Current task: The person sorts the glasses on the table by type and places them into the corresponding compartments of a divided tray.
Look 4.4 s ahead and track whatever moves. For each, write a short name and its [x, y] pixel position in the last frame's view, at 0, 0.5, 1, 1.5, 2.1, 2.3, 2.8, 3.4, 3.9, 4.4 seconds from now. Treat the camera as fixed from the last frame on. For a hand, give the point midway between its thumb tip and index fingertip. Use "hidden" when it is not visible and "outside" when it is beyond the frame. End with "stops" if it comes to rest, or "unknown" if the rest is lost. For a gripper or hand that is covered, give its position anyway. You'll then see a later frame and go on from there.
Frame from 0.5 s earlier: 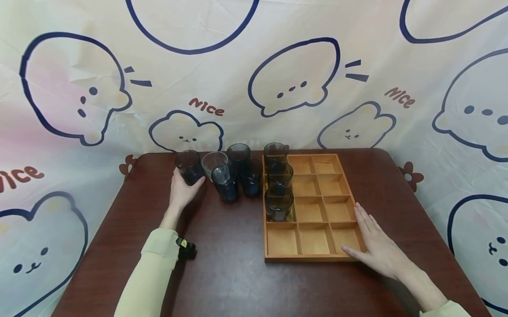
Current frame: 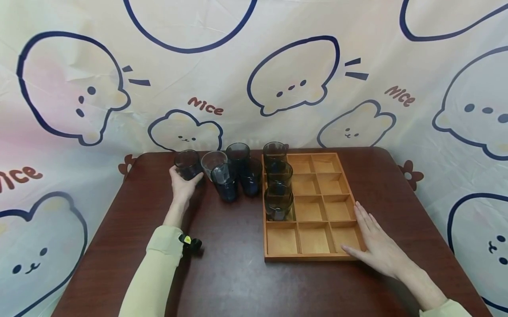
dark tinted glass tumbler: [189, 167] [189, 172] [191, 179] [194, 186] [199, 191] [203, 193] [220, 204] [249, 215] [275, 222] [285, 227]
left hand: [185, 169] [184, 173] [188, 181] [191, 188] [197, 195] [203, 197] [222, 208] [250, 219] [273, 227] [281, 230]

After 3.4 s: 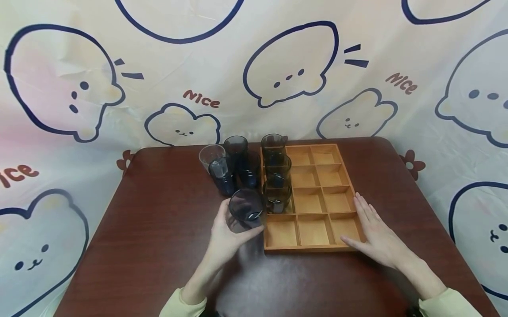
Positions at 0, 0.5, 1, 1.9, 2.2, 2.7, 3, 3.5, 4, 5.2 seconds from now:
dark tinted glass tumbler: [246, 210] [273, 216] [283, 221] [287, 224] stops
left hand: [247, 213] [271, 221] [280, 224] [279, 227] [280, 227] [281, 229] [280, 232] [275, 230] [258, 219] [209, 185]

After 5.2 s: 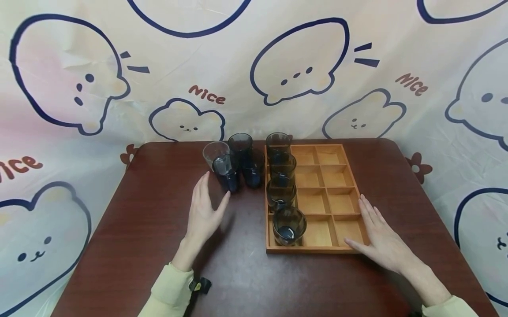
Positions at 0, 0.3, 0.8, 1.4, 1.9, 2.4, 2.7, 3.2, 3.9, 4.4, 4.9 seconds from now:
dark tinted glass tumbler: [226, 173] [226, 173] [226, 173] [226, 172] [227, 172] [229, 174] [231, 175] [239, 173] [263, 157] [296, 139] [312, 133]
left hand: [213, 183] [215, 180] [220, 178] [223, 174] [223, 174] [226, 178] [229, 178] [238, 177] [261, 162] [290, 139] [304, 128]

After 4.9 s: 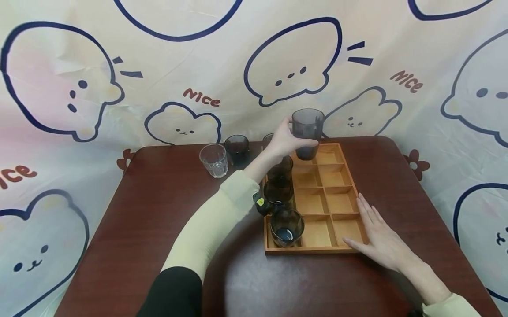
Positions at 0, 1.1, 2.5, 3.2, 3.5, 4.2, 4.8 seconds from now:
dark tinted glass tumbler: [307, 133] [309, 142] [303, 147] stops
left hand: [299, 128] [302, 141] [297, 145] [296, 144] [298, 140] [276, 139] [244, 155]

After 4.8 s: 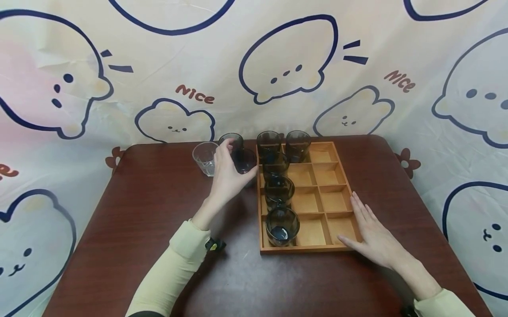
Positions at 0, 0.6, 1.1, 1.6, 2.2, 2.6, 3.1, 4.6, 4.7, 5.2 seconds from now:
dark tinted glass tumbler: [245, 165] [245, 165] [244, 166] [244, 166] [243, 167] [242, 171] [240, 172] [284, 156] [291, 156] [307, 152]
left hand: [240, 153] [233, 162] [238, 164] [239, 164] [240, 163] [239, 166] [238, 165] [283, 151] [289, 150] [303, 144]

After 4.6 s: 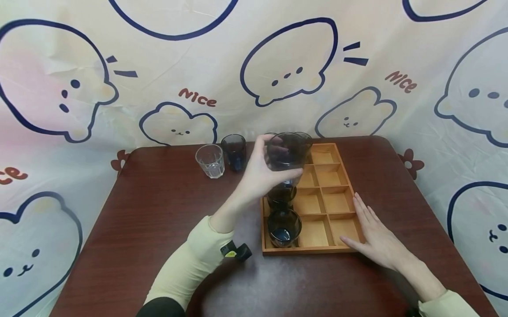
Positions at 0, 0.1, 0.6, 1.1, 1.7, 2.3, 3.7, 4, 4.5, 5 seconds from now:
dark tinted glass tumbler: [284, 157] [292, 157] [308, 153] [309, 158] [308, 165] stops
left hand: [284, 152] [290, 151] [304, 145] [306, 153] [304, 160] [304, 163] [303, 164] [305, 163] [277, 149] [242, 144]

